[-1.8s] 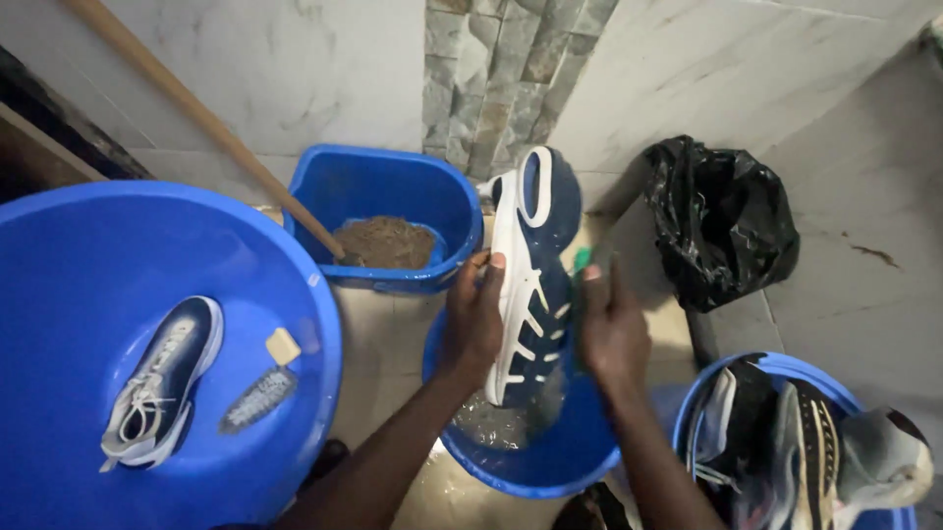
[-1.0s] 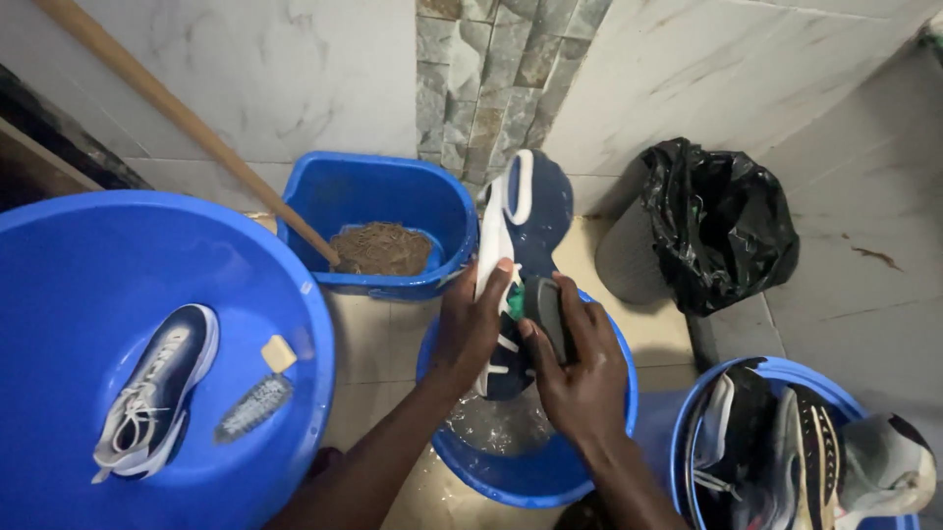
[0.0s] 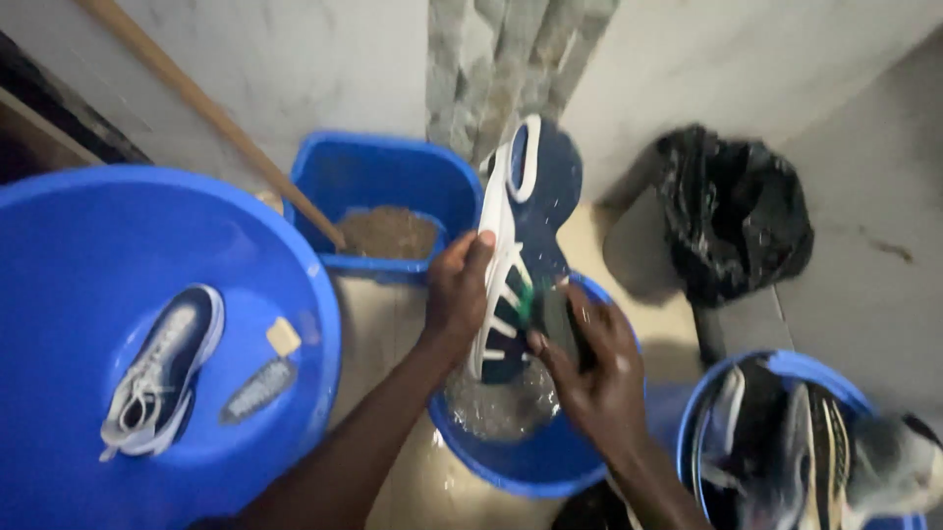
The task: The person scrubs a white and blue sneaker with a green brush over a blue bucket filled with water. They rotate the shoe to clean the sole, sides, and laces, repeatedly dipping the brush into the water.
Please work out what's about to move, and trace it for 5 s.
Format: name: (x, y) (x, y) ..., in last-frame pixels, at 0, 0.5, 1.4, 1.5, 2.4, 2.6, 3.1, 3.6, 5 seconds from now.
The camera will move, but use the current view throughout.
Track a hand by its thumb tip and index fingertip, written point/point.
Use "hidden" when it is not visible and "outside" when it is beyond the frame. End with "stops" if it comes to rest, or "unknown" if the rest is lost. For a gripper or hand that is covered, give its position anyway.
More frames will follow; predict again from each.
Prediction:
white and navy sneaker: (523, 247) (515, 248) (530, 243) (531, 232) (520, 259) (525, 255) (523, 244) (502, 204) (532, 246)
green-bristled scrub brush: (551, 314) (543, 333) (582, 314) (575, 297) (585, 298) (563, 318) (587, 319) (509, 388) (527, 297)
left hand: (488, 233)/(502, 247) (484, 231)/(494, 243) (494, 231)/(503, 245) (511, 233)/(516, 244) (496, 235)/(501, 249) (499, 233)/(508, 249) (519, 238)/(500, 230) (520, 250)/(480, 195) (493, 260)/(508, 252)
right hand: (530, 328)/(563, 271) (523, 353)/(549, 297) (559, 336)/(580, 280) (544, 318)/(576, 260) (551, 311)/(587, 270) (534, 326)/(571, 279) (581, 298)/(611, 281) (507, 368)/(535, 352) (515, 332)/(544, 274)

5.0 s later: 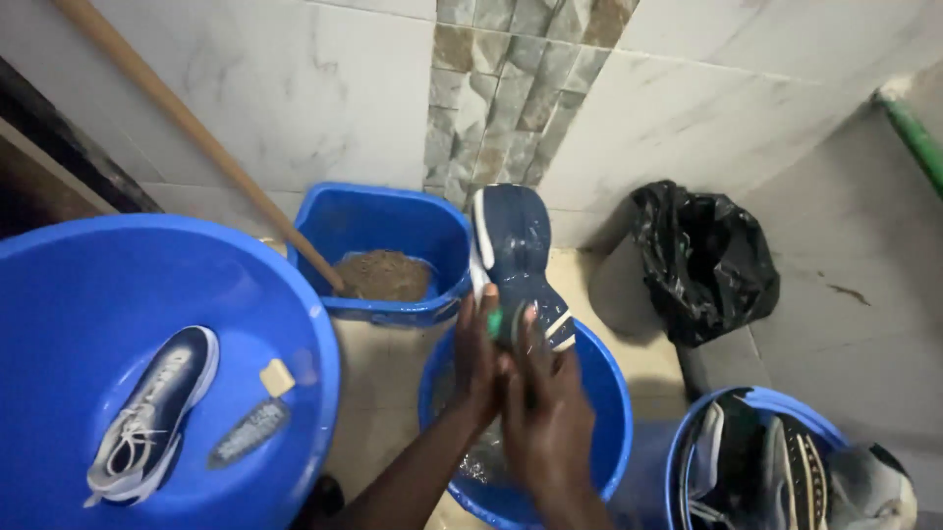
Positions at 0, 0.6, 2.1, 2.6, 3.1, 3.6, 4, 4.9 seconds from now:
white and navy sneaker: (516, 286) (491, 274) (530, 283) (510, 284) (524, 282) (494, 273) (502, 291) (477, 269)
green-bristled scrub brush: (513, 331) (508, 334) (518, 334) (507, 340) (538, 366) (514, 354) (545, 265) (539, 347)
left hand: (481, 299)/(494, 291) (479, 279)/(480, 276) (491, 283)/(492, 314) (478, 278)/(485, 297) (497, 270)/(494, 262) (490, 266)/(484, 270) (518, 300)/(510, 287) (508, 280)/(483, 284)
right hand: (503, 364)/(528, 310) (509, 360)/(533, 307) (510, 371)/(520, 324) (499, 364)/(508, 316) (528, 398)/(538, 349) (511, 371)/(534, 325) (538, 299)/(566, 250) (546, 307)/(567, 281)

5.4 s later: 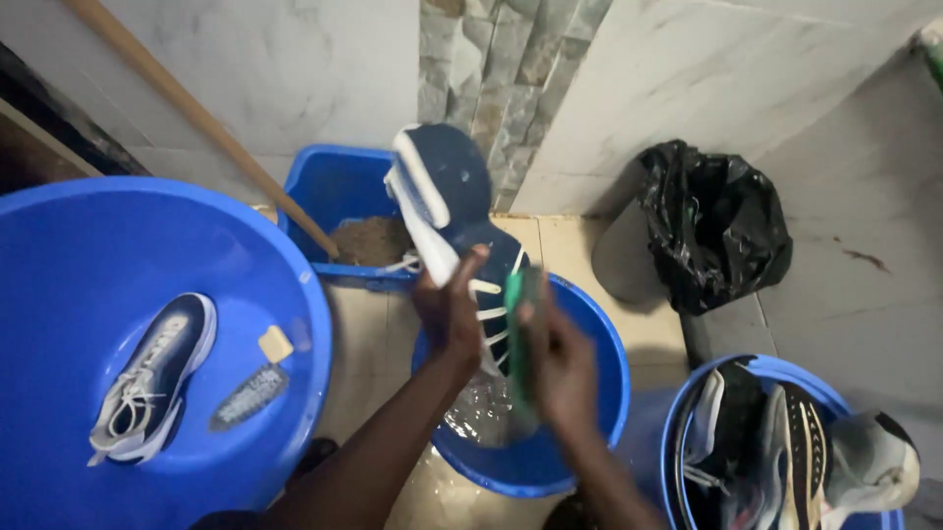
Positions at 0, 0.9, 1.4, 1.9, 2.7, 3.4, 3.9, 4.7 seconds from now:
white and navy sneaker: (463, 240) (452, 232) (434, 212) (496, 252) (490, 250) (502, 248) (507, 258) (507, 255)
green-bristled scrub brush: (525, 339) (542, 362) (492, 384) (511, 309) (522, 242) (522, 301) (547, 299) (548, 304)
left hand: (493, 248)/(470, 257) (450, 229)/(453, 227) (454, 227)/(435, 225) (489, 253)/(501, 248) (487, 236)/(506, 280) (495, 255)/(502, 267) (486, 253)/(498, 255) (496, 251)/(496, 236)
right hand: (518, 311)/(522, 298) (543, 345)/(567, 323) (501, 370)/(510, 366) (506, 342)/(535, 283) (506, 276)/(527, 248) (520, 330)/(529, 275) (543, 323)/(560, 271) (535, 333)/(534, 294)

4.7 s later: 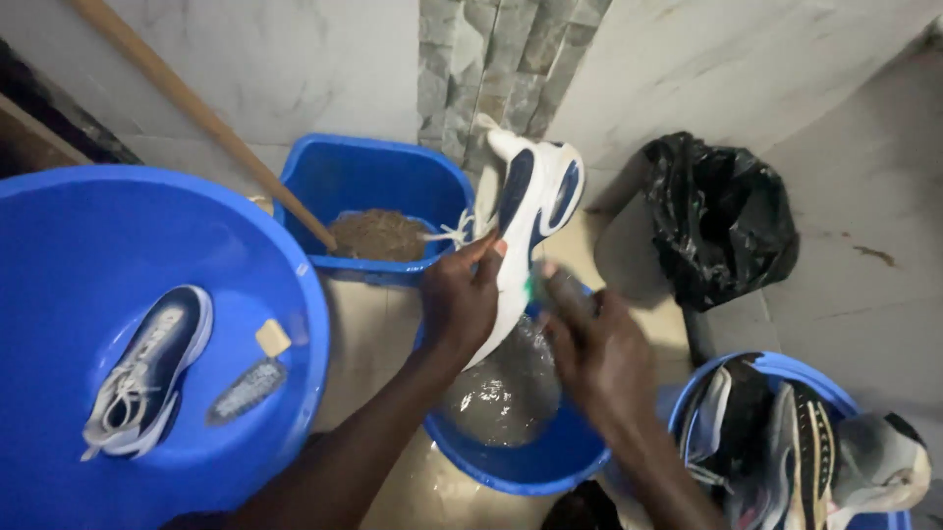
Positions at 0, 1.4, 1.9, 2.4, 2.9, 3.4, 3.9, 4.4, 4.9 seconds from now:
white and navy sneaker: (513, 243) (515, 245) (504, 236) (490, 226) (489, 242) (505, 246) (473, 215) (463, 198) (485, 223)
green-bristled scrub brush: (556, 294) (553, 284) (584, 326) (563, 306) (532, 277) (539, 225) (511, 226) (508, 197) (518, 300)
left hand: (502, 239)/(501, 224) (502, 248)/(507, 237) (515, 217)/(495, 226) (477, 212)/(476, 216) (486, 244)/(486, 239) (501, 244)/(514, 246) (485, 215)/(491, 232) (473, 214)/(475, 221) (489, 214)/(484, 208)
right hand: (541, 324)/(540, 284) (536, 323)/(542, 283) (572, 340)/(587, 305) (500, 362)/(509, 345) (521, 284)/(575, 223) (520, 255)/(547, 202) (508, 261)/(533, 213) (497, 248)/(519, 208) (518, 328)/(541, 277)

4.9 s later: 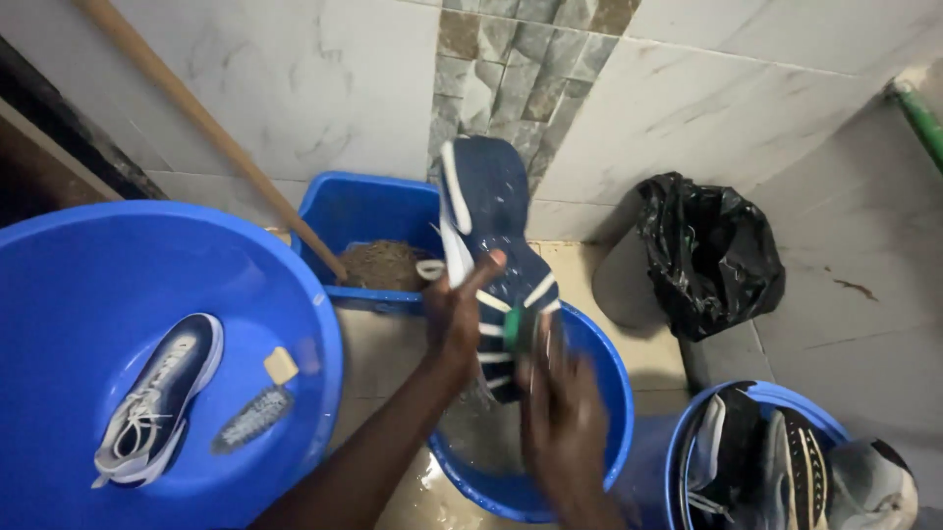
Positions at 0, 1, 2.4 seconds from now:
white and navy sneaker: (495, 265) (464, 292) (534, 269)
green-bristled scrub brush: (528, 336) (508, 371) (610, 343)
left hand: (500, 257)/(494, 251) (489, 282)/(468, 293) (548, 261)/(530, 271)
right hand: (528, 362)/(548, 314) (502, 366)/(519, 333) (554, 324)/(587, 330)

